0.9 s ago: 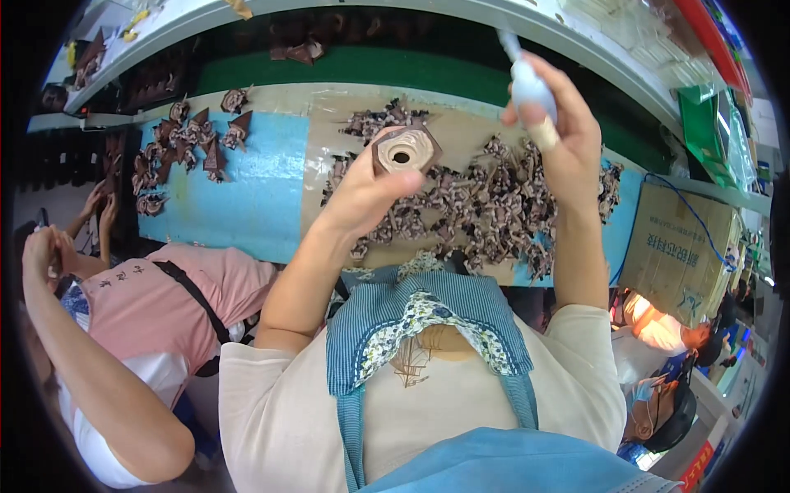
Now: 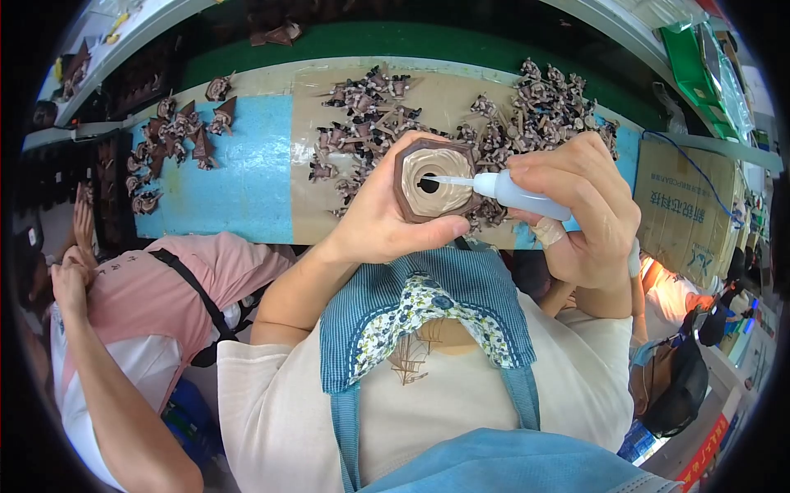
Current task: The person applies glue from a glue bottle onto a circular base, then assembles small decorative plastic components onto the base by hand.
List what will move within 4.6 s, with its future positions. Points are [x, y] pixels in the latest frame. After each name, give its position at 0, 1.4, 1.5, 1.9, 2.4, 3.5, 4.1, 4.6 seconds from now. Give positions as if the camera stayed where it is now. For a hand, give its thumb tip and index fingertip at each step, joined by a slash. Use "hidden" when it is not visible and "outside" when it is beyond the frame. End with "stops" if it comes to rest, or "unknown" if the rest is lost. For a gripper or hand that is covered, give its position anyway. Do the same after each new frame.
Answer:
brown faceted cone base: [434, 181] [389, 115] [398, 120] [393, 123] [395, 165] [447, 176] [445, 177] [426, 142]
small plastic figurine: hidden hidden hidden [477, 121] [477, 176] [473, 185] [471, 185] [455, 127]
left hand: [465, 231]/[453, 151] [431, 118]/[364, 99] [445, 124]/[372, 108] [428, 166]/[397, 100] [453, 193]/[413, 136] [472, 216]/[458, 138] [475, 220]/[466, 143] [462, 171]/[423, 106]
right hand: [535, 212]/[528, 176] [434, 151]/[437, 129] [437, 155]/[439, 135] [480, 125]/[472, 105] [455, 187]/[466, 156] [480, 193]/[475, 167] [471, 201]/[464, 167] [456, 141]/[482, 88]

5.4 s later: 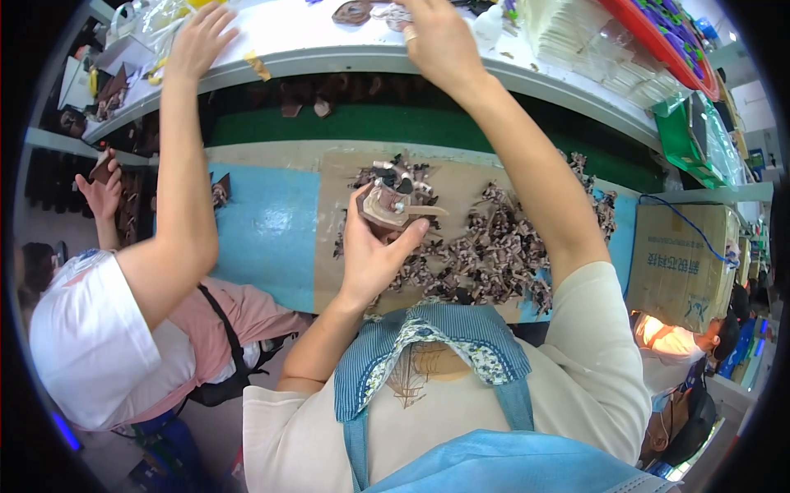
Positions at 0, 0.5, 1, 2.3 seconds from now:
brown faceted cone base: [384, 210] [412, 197] [412, 229] [302, 207]
small plastic figurine: [394, 192] [435, 189] [435, 221] [294, 187]
white wiping cloth: [395, 17] [447, 222] [443, 260] hidden
left hand: [422, 225]/[385, 184] [453, 227]/[397, 170] [440, 238]/[396, 195] [297, 194]/[302, 189]
right hand: [413, 22]/outside [439, 253]/[439, 223] [444, 288]/[431, 260] [451, 213]/[444, 185]

